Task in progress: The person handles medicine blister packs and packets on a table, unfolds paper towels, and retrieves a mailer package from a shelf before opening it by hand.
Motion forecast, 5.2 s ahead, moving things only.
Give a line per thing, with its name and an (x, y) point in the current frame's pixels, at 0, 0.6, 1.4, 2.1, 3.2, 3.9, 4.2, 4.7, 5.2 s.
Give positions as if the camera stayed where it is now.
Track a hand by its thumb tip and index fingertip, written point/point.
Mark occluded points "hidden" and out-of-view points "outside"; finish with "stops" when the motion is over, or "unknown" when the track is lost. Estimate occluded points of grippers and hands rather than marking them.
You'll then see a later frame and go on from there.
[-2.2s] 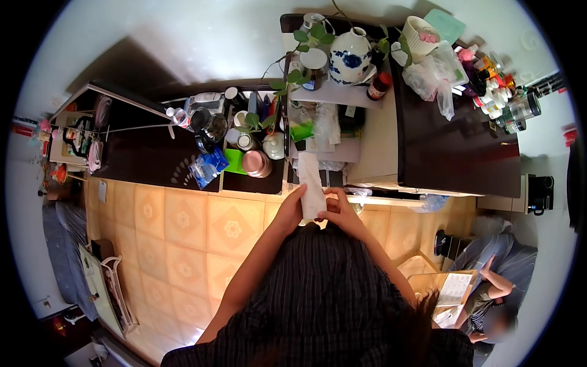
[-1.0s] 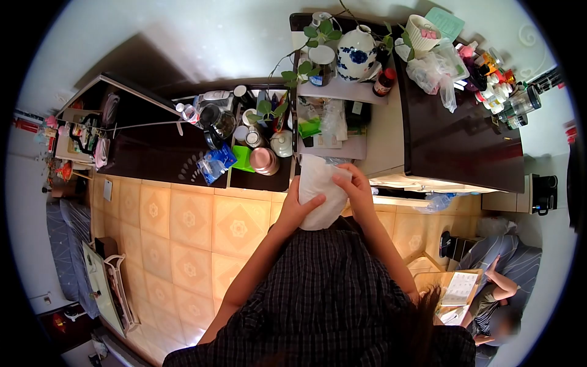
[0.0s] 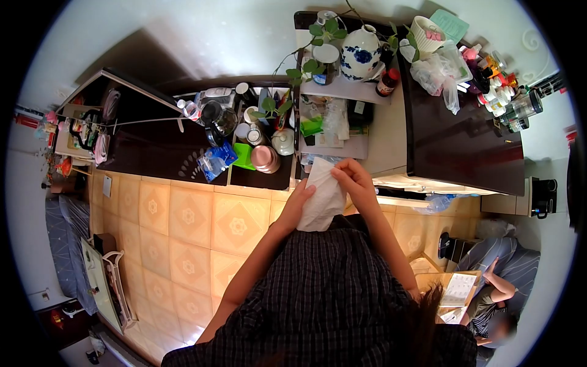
white folded paper towel: (322, 195) (316, 186) (318, 188) (306, 188) (293, 196) (282, 193) (273, 208) (276, 206) (300, 193)
creased white paper towel: (333, 126) (333, 126) (333, 126) (333, 126) (333, 126) (333, 126) (335, 124) (342, 117) (333, 159)
left hand: (312, 184)/(321, 177) (314, 185)/(312, 173) (306, 181)/(315, 178) (305, 175)/(308, 176) (273, 168)/(293, 181) (282, 181)/(283, 177) (270, 195)/(274, 195) (271, 195)/(278, 193) (295, 182)/(305, 180)
right hand: (335, 172)/(336, 174) (330, 169)/(325, 170) (325, 170)/(326, 174) (313, 186)/(320, 195) (298, 222)/(299, 203) (318, 172)/(320, 171) (338, 138)/(339, 134) (349, 133)/(349, 132) (351, 183)/(348, 174)

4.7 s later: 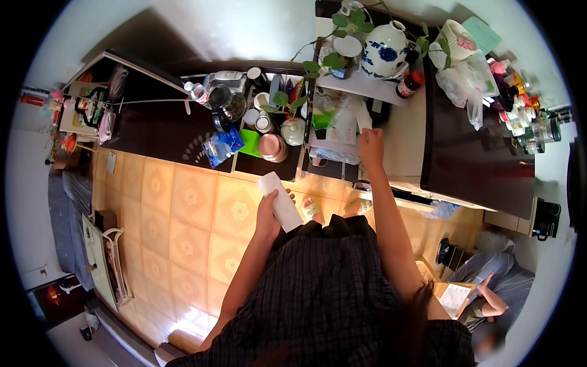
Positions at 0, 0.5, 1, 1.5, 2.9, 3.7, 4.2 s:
white folded paper towel: (281, 202) (306, 191) (306, 195) (305, 196) (298, 193) (304, 191) (300, 186)
creased white paper towel: (358, 116) (346, 165) (328, 186) (325, 188) (315, 186) (329, 188) (356, 178)
torn strip of paper towel: hidden hidden hidden (362, 174) (350, 202) (351, 232) (355, 227)
left hand: (275, 191)/(283, 189) (302, 180)/(312, 178) (318, 184)/(316, 172) (317, 185)/(316, 173) (304, 179)/(303, 167) (316, 183)/(310, 170) (293, 174)/(307, 171)
right hand: (363, 132)/(363, 131) (361, 188)/(359, 179) (326, 210)/(329, 185) (342, 191)/(342, 188) (352, 211)/(343, 193) (327, 197)/(328, 189) (351, 187)/(345, 170)

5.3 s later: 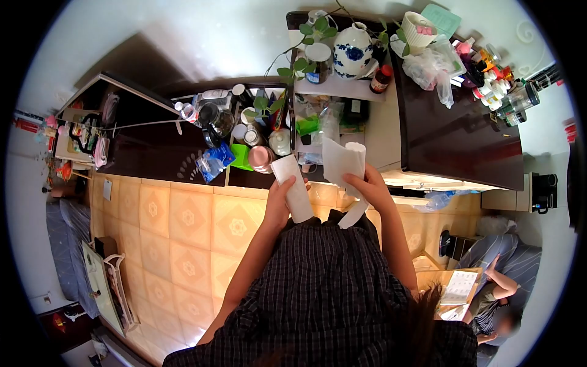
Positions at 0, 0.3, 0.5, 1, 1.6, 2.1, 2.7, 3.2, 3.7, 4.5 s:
white folded paper towel: (293, 188) (325, 180) (375, 164) (445, 145) stops
creased white paper towel: (345, 166) (383, 175) (411, 192) (433, 206) (350, 195) (324, 178) (342, 169) (339, 171) (341, 174) (355, 184)
torn strip of paper towel: (354, 213) (382, 218) (409, 230) (431, 249) (375, 226) (347, 223) (308, 213) hidden hidden hidden
left hand: (292, 177)/(296, 172) (325, 171)/(326, 163) (380, 150)/(378, 142) (449, 129)/(442, 107) (345, 185)/(345, 179) (293, 167)/(296, 158) (322, 183)/(326, 182) (313, 175)/(316, 184) (315, 176)/(300, 151) (338, 196)/(338, 164)
right hand: (345, 177)/(344, 163) (381, 187)/(377, 175) (408, 202)/(403, 190) (433, 214)/(427, 195) (355, 190)/(349, 175) (336, 178)/(334, 158) (359, 158)/(354, 147) (362, 155)/(350, 148) (363, 153)/(345, 154) (362, 165)/(344, 165)

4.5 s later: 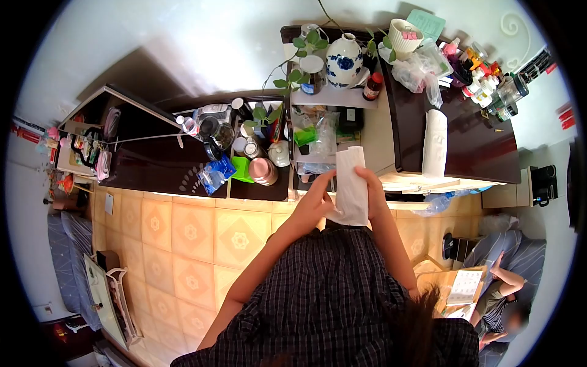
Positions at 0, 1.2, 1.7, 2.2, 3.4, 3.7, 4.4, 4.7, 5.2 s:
creased white paper towel: (351, 186) (264, 185) (319, 207) (446, 136) (329, 185) (318, 187) (309, 188) (304, 191) (297, 191)
torn strip of paper towel: hidden (367, 195) (337, 232) (439, 180) (460, 141) stops
left hand: (336, 198)/(334, 168) (245, 169)/(260, 171) (300, 189)/(304, 176) (296, 189)/(309, 186) (323, 200)/(322, 199) (318, 194)/(318, 192) (296, 180)/(301, 173) (296, 182)/(302, 175) (289, 180)/(294, 176)
right hand: (357, 168)/(340, 169) (363, 186)/(356, 177) (316, 213)/(305, 206) (455, 140)/(436, 128) (328, 201)/(331, 181) (320, 204)/(322, 172) (324, 205)/(326, 202) (335, 203)/(338, 202) (423, 155)/(434, 140)

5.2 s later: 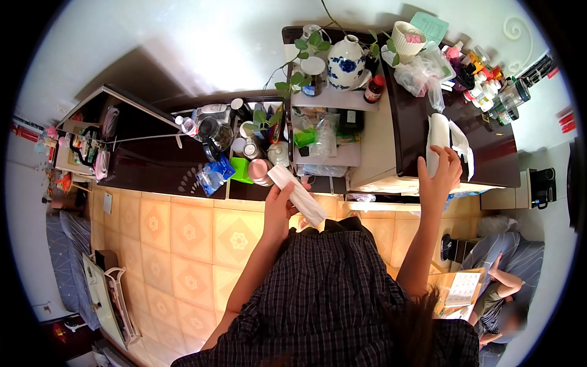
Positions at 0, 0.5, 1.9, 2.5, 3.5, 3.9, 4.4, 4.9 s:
white folded paper towel: (437, 145) (433, 146) (318, 194) (327, 191) (316, 199) (319, 198) (339, 211) (372, 216)
creased white paper towel: (297, 195) (302, 197) (306, 203) (303, 200) (311, 200) (314, 199) (333, 213) (369, 217)
left hand: (289, 184)/(295, 180) (298, 189)/(300, 182) (302, 194)/(307, 185) (294, 191)/(296, 183) (310, 196)/(305, 196) (311, 197)/(306, 197) (335, 200)/(344, 200) (341, 176)/(335, 167)
right hand: (424, 161)/(436, 146) (429, 163)/(449, 144) (326, 209)/(327, 190) (330, 209)/(329, 185) (314, 211)/(315, 192) (318, 211)/(318, 192) (337, 224)/(331, 209) (370, 227)/(368, 222)

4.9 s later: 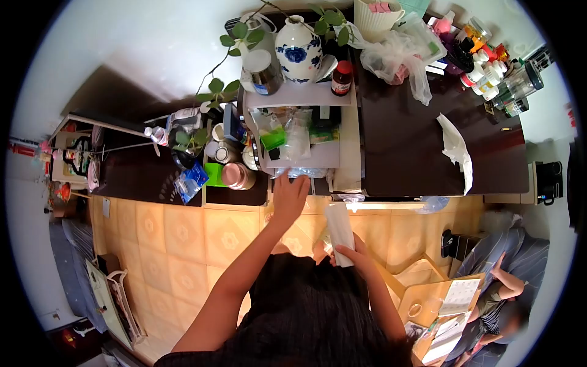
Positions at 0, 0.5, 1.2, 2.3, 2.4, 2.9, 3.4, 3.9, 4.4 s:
white folded paper towel: (340, 234) (324, 224) (316, 225) (334, 245) (334, 243) (327, 235) stops
creased white paper towel: (338, 234) (322, 224) (314, 225) (333, 245) (333, 243) (325, 235) stops
clear plastic packaging: (296, 136) (297, 133) (304, 201) hidden hidden hidden hidden hidden hidden
left hand: (307, 185)/(301, 174) (303, 151)/(282, 132) (305, 223)/(292, 203) (325, 166)/(325, 162) (329, 168)/(329, 166) (319, 190)/(322, 191) (293, 140)/(290, 128) (305, 155)/(297, 145) (298, 149)/(293, 145)
right hand: (338, 247)/(338, 238) (319, 235)/(320, 229) (315, 234)/(316, 225) (332, 253)/(336, 245) (332, 251)/(336, 244) (324, 243)/(324, 238) stops

